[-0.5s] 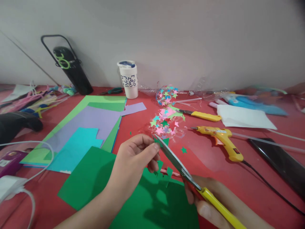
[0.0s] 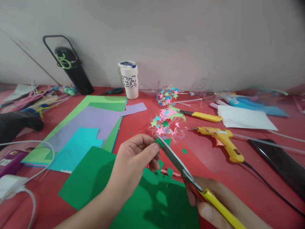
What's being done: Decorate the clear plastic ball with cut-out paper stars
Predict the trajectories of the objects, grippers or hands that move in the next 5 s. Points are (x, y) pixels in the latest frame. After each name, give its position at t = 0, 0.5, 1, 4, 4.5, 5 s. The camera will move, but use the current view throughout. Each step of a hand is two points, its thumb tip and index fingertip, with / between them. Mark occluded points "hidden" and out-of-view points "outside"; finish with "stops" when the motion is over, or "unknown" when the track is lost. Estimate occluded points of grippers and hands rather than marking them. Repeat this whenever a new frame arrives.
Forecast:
scissors with yellow and red handles: (191, 180) (191, 180) (191, 180) hidden (186, 161) (183, 157)
small green paper star: (160, 144) (159, 143) (159, 143) (163, 147) (140, 133) (152, 144)
left hand: (158, 144)/(157, 151) (159, 144)/(157, 151) (159, 144)/(157, 151) (162, 147)/(156, 155) (140, 133)/(138, 135) (153, 148)/(150, 149)
right hand: (206, 205)/(204, 215) (197, 208)/(193, 204) (196, 204)/(186, 193) unknown

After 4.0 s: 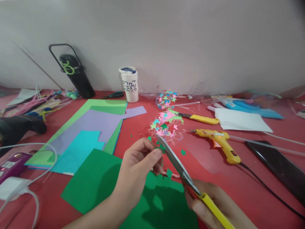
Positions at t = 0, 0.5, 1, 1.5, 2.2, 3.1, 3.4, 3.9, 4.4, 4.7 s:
scissors with yellow and red handles: hidden (185, 163) (183, 158) (177, 165) (177, 169) stops
small green paper star: (162, 148) (140, 135) (152, 145) (158, 158) (183, 161) (164, 148) (160, 144) (142, 132) (157, 135) (157, 138)
yellow hot glue gun: (219, 137) (219, 137) (219, 137) (219, 137) (219, 137) (216, 136) (213, 134) (209, 132) (198, 119) (202, 118)
left hand: (161, 149)/(155, 156) (141, 135)/(138, 137) (152, 150)/(150, 151) (156, 159)/(156, 160) (185, 164)/(179, 167) (166, 145)/(164, 149) (162, 142)/(158, 145) (146, 132)/(143, 135) (158, 135)/(155, 137) (159, 137)/(155, 139)

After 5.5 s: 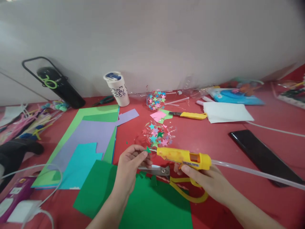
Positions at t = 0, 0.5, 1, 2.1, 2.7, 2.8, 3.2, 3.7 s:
small green paper star: (148, 150) (161, 163) (171, 171) (149, 153) stops
yellow hot glue gun: (190, 160) (189, 158) (190, 167) (188, 164) (184, 165) stops
left hand: (147, 151)/(144, 152) (160, 163)/(158, 162) (171, 170)/(166, 168) (150, 154)/(148, 153) (148, 157)/(145, 154) stops
right hand: (180, 164)/(176, 170) (177, 166)/(173, 167) (174, 168)/(174, 171) (178, 170)/(176, 174) (174, 170)/(172, 172) stops

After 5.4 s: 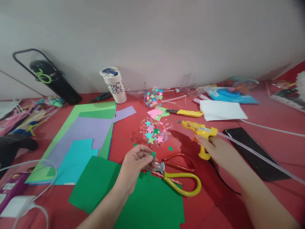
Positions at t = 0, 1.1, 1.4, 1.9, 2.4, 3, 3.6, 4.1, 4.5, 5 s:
small green paper star: (154, 155) (160, 153) (153, 148) (151, 145) (150, 143) (151, 142) (151, 143) (150, 142) (149, 141) (148, 140)
yellow hot glue gun: (203, 132) (192, 135) stops
left hand: (154, 155)/(150, 153) (152, 151)/(150, 150) (150, 153)/(153, 148) (148, 153)/(154, 149) (148, 153)/(154, 149) (148, 153)/(153, 149) (149, 153)/(153, 148) (151, 150)/(153, 150) (150, 148)/(151, 148) (147, 145)/(147, 146)
right hand: (197, 137)/(203, 148) (165, 154)/(164, 159) (158, 150)/(157, 154) (157, 150)/(156, 153) (156, 149)/(155, 152) (157, 148)/(155, 151) (156, 149)/(154, 151) (156, 148)/(154, 148) (159, 145)/(155, 143) (164, 143)/(160, 142)

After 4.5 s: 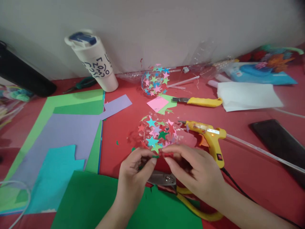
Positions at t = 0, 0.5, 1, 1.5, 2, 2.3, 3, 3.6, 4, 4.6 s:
small green paper star: (155, 156) (153, 155) (148, 158) (138, 150) (138, 150) (138, 150) (138, 150) (138, 150) (136, 138) (125, 126)
clear plastic ball with paper stars: (158, 134) (158, 134) (157, 134) (156, 131) (156, 131) (156, 131) (156, 131) (156, 131) (154, 131) (159, 115)
left hand: (154, 160)/(156, 158) (151, 155)/(151, 155) (143, 157)/(148, 151) (133, 153)/(133, 147) (129, 154)/(128, 163) (153, 165)/(148, 175) (160, 167)/(161, 155) (151, 162)/(153, 164) (141, 146)/(143, 138) (163, 140)/(146, 125)
right hand: (169, 158)/(163, 154) (179, 157)/(171, 155) (195, 145)/(191, 145) (184, 153)/(183, 152) (183, 152)/(180, 154) (181, 155)/(180, 157) (169, 156)/(167, 152) (176, 157)/(171, 155) (183, 150)/(174, 118) (195, 133)/(190, 100)

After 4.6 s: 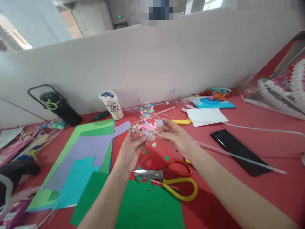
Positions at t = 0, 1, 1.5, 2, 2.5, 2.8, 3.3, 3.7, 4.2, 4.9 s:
small green paper star: (130, 130) (134, 122) (136, 122) (138, 116) hidden hidden hidden hidden hidden hidden
clear plastic ball with paper stars: (147, 129) (149, 124) (151, 125) (152, 125) (153, 127) stops
left hand: (146, 137)/(139, 132) (151, 134)/(140, 128) (154, 134)/(142, 129) (156, 136)/(146, 129) (159, 135)/(149, 130) stops
right hand: (160, 134)/(159, 120) (162, 133)/(161, 133) (165, 133)/(166, 135) (162, 132)/(158, 130) (162, 130)/(161, 129) (169, 127)/(166, 124) (168, 128)/(163, 125) (172, 125)/(164, 121) (163, 133)/(160, 132) (163, 132)/(162, 137)

